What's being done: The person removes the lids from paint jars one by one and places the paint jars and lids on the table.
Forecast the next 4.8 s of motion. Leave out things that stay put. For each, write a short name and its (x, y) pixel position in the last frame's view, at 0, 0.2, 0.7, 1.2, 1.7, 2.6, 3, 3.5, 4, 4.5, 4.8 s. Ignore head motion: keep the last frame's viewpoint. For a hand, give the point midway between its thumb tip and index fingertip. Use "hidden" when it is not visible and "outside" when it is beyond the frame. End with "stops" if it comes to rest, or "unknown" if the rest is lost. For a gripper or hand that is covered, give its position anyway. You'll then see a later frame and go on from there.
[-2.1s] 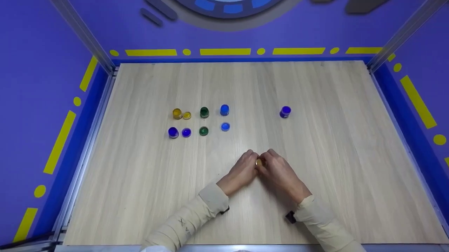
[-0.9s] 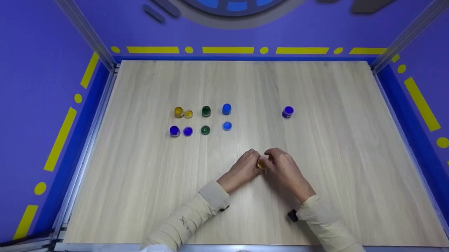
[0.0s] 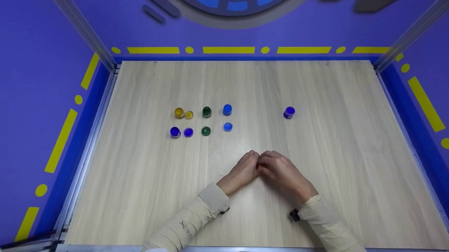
right hand: (259, 169) (260, 170) (265, 166) (263, 167) (262, 168) (267, 162) (262, 167) (261, 168) (262, 172) (266, 162) (263, 167)

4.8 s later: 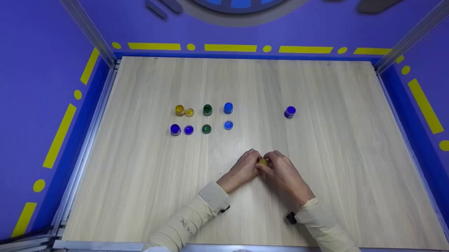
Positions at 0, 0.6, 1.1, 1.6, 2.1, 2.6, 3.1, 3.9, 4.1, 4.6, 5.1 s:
yellow paint jar: (262, 164) (261, 165) (261, 165) (261, 165) (260, 165) hidden hidden (263, 165) (263, 165) (263, 160) (260, 140)
yellow jar lid: (263, 162) (262, 163) (262, 163) (262, 163) (261, 163) hidden hidden (272, 156) (274, 155) (279, 154) (283, 150)
left hand: (263, 167) (264, 168) (264, 169) (264, 169) (259, 167) (259, 168) (262, 167) (266, 166) (265, 167) (266, 163) (262, 144)
right hand: (263, 166) (263, 167) (262, 168) (266, 161) (263, 166) (262, 168) (261, 168) (275, 160) (276, 159) (281, 157) (284, 153)

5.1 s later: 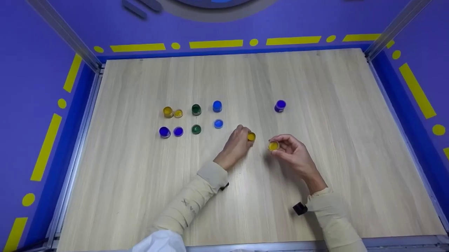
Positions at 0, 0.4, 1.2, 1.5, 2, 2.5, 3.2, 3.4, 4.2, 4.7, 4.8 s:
yellow paint jar: (251, 137) (247, 124) (244, 107) stops
yellow jar lid: (274, 146) (270, 143) (271, 141) (271, 138) (266, 130) (258, 124) (248, 121) stops
left hand: (254, 141) (250, 129) (246, 112) stops
right hand: (275, 149) (272, 146) (273, 144) (272, 141) (268, 133) (261, 127) (250, 124) (250, 124) (281, 109) stops

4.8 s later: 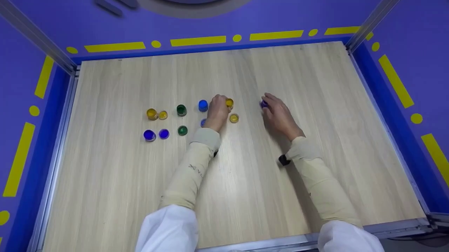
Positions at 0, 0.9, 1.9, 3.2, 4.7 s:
purple paint jar: (265, 106) (268, 116) (266, 132) (247, 154) (248, 155)
purple jar lid: (265, 104) (269, 113) (266, 129) (247, 151) (248, 153)
left hand: (231, 111) (222, 107) (241, 142) (246, 157) (250, 160)
right hand: (266, 105) (269, 116) (268, 135) (250, 155) (254, 148)

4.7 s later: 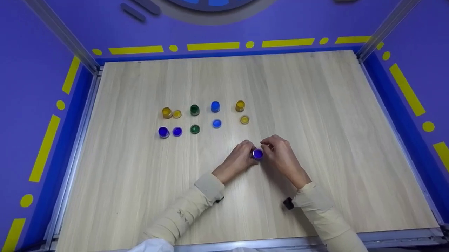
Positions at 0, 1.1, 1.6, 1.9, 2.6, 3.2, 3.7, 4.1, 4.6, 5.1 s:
right hand: (263, 148) (257, 160) (257, 159) (261, 149) (257, 156) (257, 160) (261, 150) (260, 148) (257, 155) (255, 159)

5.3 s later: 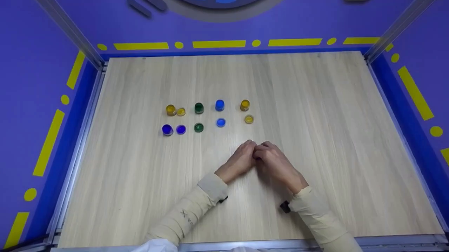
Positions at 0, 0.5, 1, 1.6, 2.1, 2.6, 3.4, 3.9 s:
right hand: (259, 161) (265, 149) (262, 151) (259, 156) (260, 159) (259, 161) (260, 155) (260, 157)

